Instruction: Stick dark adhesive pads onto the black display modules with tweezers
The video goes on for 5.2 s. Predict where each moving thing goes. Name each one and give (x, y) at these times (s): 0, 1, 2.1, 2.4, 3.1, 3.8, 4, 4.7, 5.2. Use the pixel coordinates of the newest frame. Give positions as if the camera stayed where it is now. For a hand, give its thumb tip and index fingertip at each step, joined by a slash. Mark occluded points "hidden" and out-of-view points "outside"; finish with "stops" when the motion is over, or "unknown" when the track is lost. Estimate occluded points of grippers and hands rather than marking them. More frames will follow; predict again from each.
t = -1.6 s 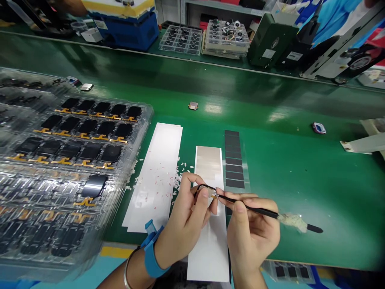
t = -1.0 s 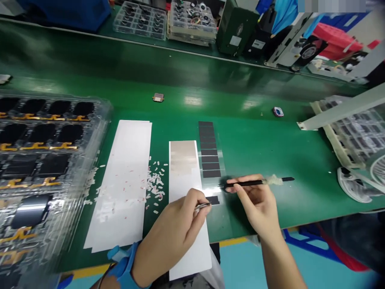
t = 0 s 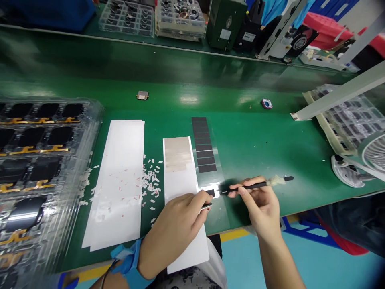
black tweezers with taped grip: (257, 185) (218, 200) (216, 193) (216, 195) (218, 200) (218, 200) (220, 200) (214, 199) (194, 184)
black display module: (205, 206) (93, 204) hidden hidden (84, 192) (86, 192) (86, 199) (99, 221) hidden
left hand: (205, 206)/(211, 205) (164, 188)/(171, 159) (164, 188)/(167, 159) (163, 190)/(167, 159) (163, 186)/(167, 157) (164, 188)/(171, 160) (164, 189)/(171, 160) (165, 186)/(173, 162) (164, 189)/(168, 172)
right hand: (241, 187)/(245, 186) (183, 193)/(188, 194) (185, 190)/(188, 190) (184, 190)/(187, 190) (184, 192)/(189, 191) (185, 193)/(187, 194) (189, 193)/(189, 193) (183, 194)/(180, 198) (178, 183)/(183, 186)

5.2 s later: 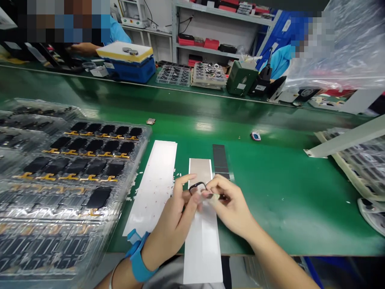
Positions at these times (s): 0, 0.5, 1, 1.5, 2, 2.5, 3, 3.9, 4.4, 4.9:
black tweezers with taped grip: (218, 196) (231, 118) (229, 144) (232, 162) (254, 178) (239, 206) (226, 230) (203, 210) (207, 190) (218, 177)
black display module: (197, 189) (227, 124) (218, 129) stops
black display module: (99, 197) (99, 197) (99, 197) (120, 192) (220, 181) (207, 192) (189, 243) (183, 193) (192, 225) (182, 191)
white sheet with beige pads: (202, 218) (206, 188) stops
left hand: (197, 194)/(198, 183) (211, 208)/(214, 186) (127, 213)/(136, 198) (114, 200)/(117, 202) (224, 180)/(220, 178) (211, 189)/(215, 187) (198, 227)/(197, 221) (192, 189)/(193, 195) (194, 232)/(197, 234) (189, 186)/(189, 187)
right hand: (206, 193)/(209, 196) (226, 123)/(229, 124) (226, 145)/(227, 146) (222, 162)/(221, 164) (238, 173)/(225, 172) (219, 195)/(222, 188) (197, 216)/(199, 210) (198, 190)/(192, 190) (192, 180)/(191, 184) (192, 182)/(194, 187)

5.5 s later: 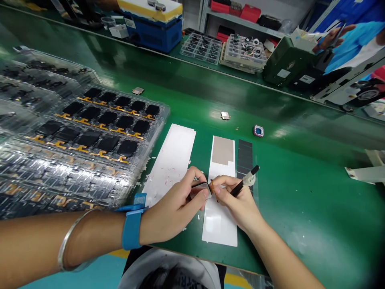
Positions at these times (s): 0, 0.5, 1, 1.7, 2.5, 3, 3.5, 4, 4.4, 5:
black tweezers with taped grip: (242, 183) (242, 184) (243, 187) (263, 166) (261, 159) (292, 166) (282, 233) (280, 235) stops
black display module: (201, 189) (201, 190) (201, 192) (211, 202) (226, 189) (234, 182) (218, 202) (217, 203) stops
small beige adhesive pad: hidden hidden hidden hidden (228, 162) (246, 161) (223, 203) (220, 202) (221, 201) hidden
left hand: (206, 190)/(205, 190) (207, 189)/(206, 192) (206, 187)/(206, 192) (215, 203)/(212, 207) (227, 186)/(233, 184) (235, 184)/(234, 189) (220, 195)/(222, 196) (219, 194)/(223, 201) (220, 195)/(223, 201) (221, 194)/(219, 200)
right hand: (211, 187)/(210, 192) (207, 190)/(209, 193) (208, 192)/(211, 195) (256, 161)/(242, 173) (243, 157)/(247, 158) (270, 160)/(276, 162) (252, 216)/(265, 222) (250, 216)/(263, 221) (250, 217)/(262, 221) (248, 216)/(261, 219)

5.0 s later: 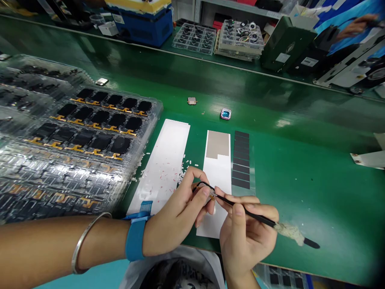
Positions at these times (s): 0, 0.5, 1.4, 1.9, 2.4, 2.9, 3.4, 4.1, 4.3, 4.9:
black tweezers with taped grip: (266, 221) (247, 167) (237, 175) (238, 182) (239, 182) (311, 190) (292, 217) (290, 217) (290, 218) (337, 258)
black display module: (205, 192) (206, 203) (205, 192) (205, 191) (207, 191) (214, 211) hidden hidden hidden (227, 210)
dark adhesive pad: hidden hidden hidden hidden hidden (239, 209) (239, 209) (241, 209) (240, 209) (246, 215)
left hand: (211, 184)/(210, 191) (218, 204)/(213, 203) (211, 191)/(209, 189) (210, 187)/(211, 187) (213, 190)/(212, 190) (221, 216)/(220, 222) (232, 232)/(237, 231) (232, 225)/(235, 224) (232, 226)/(235, 224) (232, 213)/(241, 204)
right hand: (239, 204)/(250, 207) (227, 172)/(217, 174) (213, 176)/(219, 184) (211, 193)/(217, 195) (210, 196)/(219, 196) (304, 185)/(272, 191) (260, 211)/(266, 209) (259, 212)/(265, 210) (259, 211)/(265, 210) (282, 227)/(302, 236)

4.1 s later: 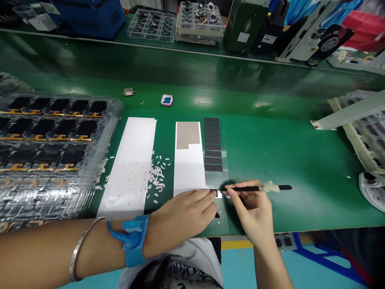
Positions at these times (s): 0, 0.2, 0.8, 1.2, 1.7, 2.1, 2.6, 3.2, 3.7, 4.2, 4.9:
black tweezers with taped grip: (256, 189) (256, 189) (274, 214) (240, 220) (234, 221) (233, 216) (233, 214) (232, 216) (229, 222) stops
black display module: hidden hidden (183, 201) (161, 184) stops
dark adhesive pad: (214, 192) (213, 192) (201, 196) hidden hidden hidden hidden hidden hidden hidden hidden
left hand: (207, 209)/(212, 206) (207, 209)/(211, 207) (196, 198)/(208, 186) (180, 185)/(193, 163) (181, 186)/(193, 161) (181, 187)/(192, 160) (181, 188)/(191, 160) (178, 186)/(192, 160) (178, 186)/(192, 160) (180, 187)/(192, 161) (177, 185)/(194, 164)
right hand: (230, 190)/(236, 187) (230, 189)/(236, 187) (235, 198)/(249, 202) (200, 197)/(212, 203) (195, 197)/(209, 204) (195, 194)/(207, 199) (195, 194)/(207, 198) (193, 194)/(206, 200) (191, 196)/(201, 201) (193, 195)/(203, 201) (191, 198)/(197, 203)

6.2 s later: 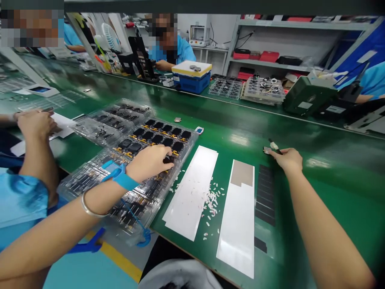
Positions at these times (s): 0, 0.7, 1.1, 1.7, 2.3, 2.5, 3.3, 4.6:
black tweezers with taped grip: (275, 148) (243, 223) (231, 235) (244, 219) (252, 198) (252, 200) (255, 207) (248, 219)
black display module: (168, 159) (216, 195) (214, 200) (211, 195) (214, 193) (215, 198) (217, 199) (218, 199)
left hand: (173, 162)/(170, 157) (228, 196)/(223, 198) (225, 201)/(224, 206) (221, 195)/(219, 199) (224, 193)/(218, 194) (225, 199)/(221, 198) (224, 201)/(222, 201) (225, 199)/(222, 201)
right hand: (275, 148)/(279, 156) (234, 205)/(236, 198) (230, 209)/(227, 205) (233, 200)/(231, 203) (228, 192)/(227, 197) (225, 197)/(224, 203) (225, 198)/(225, 206) (223, 200)/(227, 211)

